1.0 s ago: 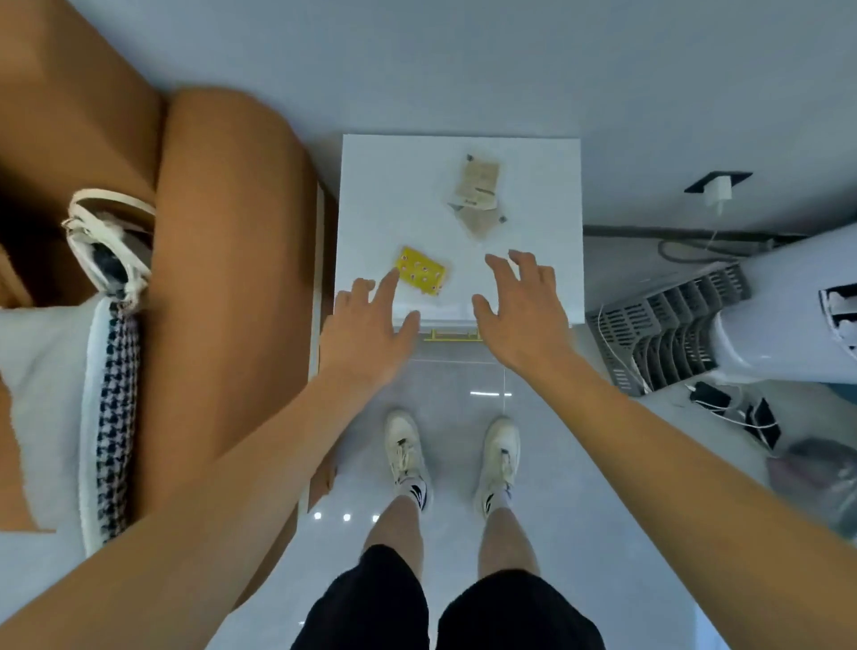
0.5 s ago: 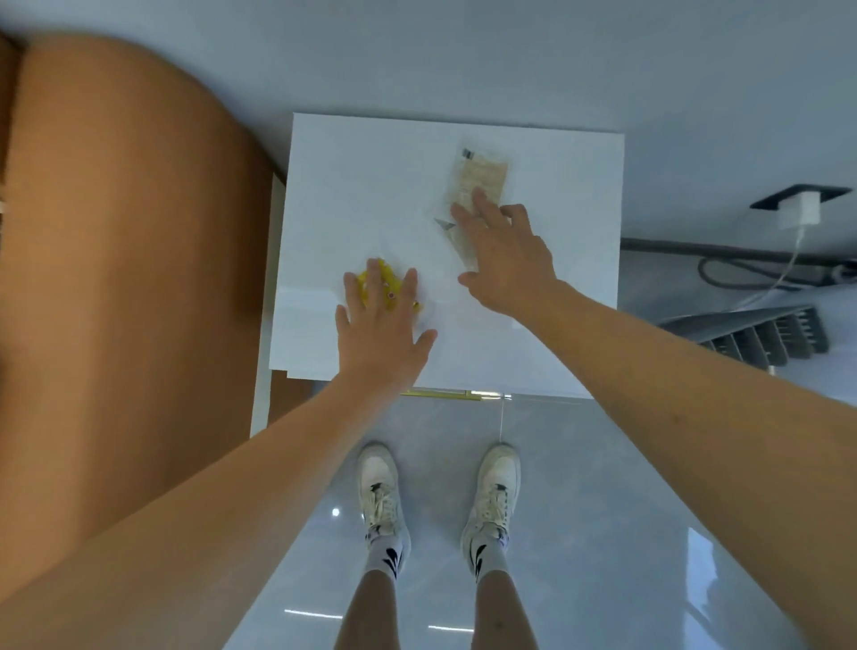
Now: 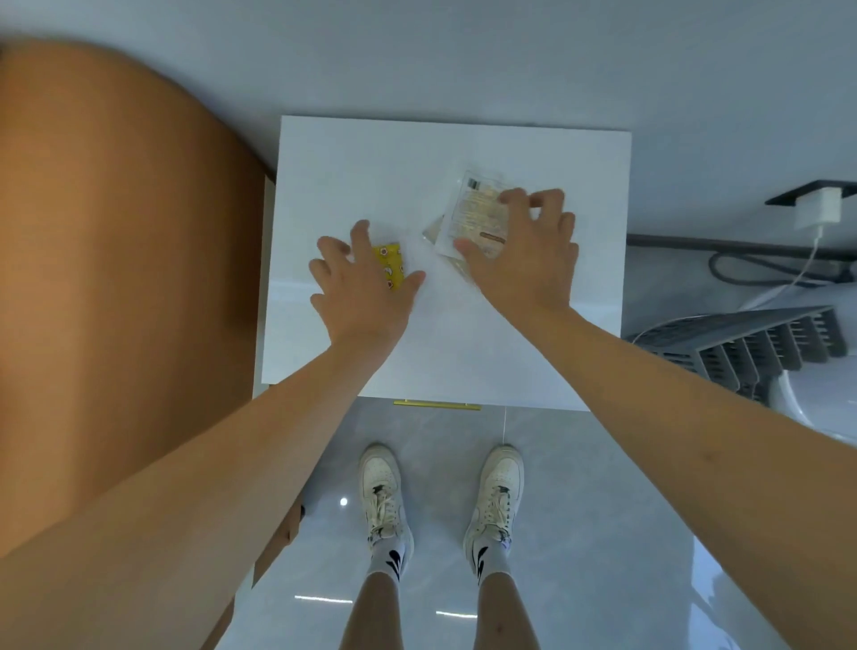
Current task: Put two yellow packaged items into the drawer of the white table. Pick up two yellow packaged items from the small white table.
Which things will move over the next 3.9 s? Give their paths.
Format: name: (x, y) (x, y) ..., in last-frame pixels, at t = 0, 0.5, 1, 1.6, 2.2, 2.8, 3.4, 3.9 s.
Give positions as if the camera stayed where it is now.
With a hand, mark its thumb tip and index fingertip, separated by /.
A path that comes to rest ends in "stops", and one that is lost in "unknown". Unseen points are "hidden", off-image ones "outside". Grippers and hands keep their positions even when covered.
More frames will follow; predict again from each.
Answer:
yellow patterned packet: (384, 269) (382, 275) (376, 281) (325, 325) outside outside outside outside
beige packets in clear wrappers: (475, 224) (478, 230) (459, 243) (436, 269) outside outside outside outside
left hand: (419, 274)/(364, 227) (416, 290)/(346, 257) (394, 295)/(346, 277) (324, 336)/(309, 324) unknown
right hand: (459, 244)/(503, 207) (471, 262)/(511, 210) (452, 276)/(492, 223) (421, 311)/(449, 266) unknown

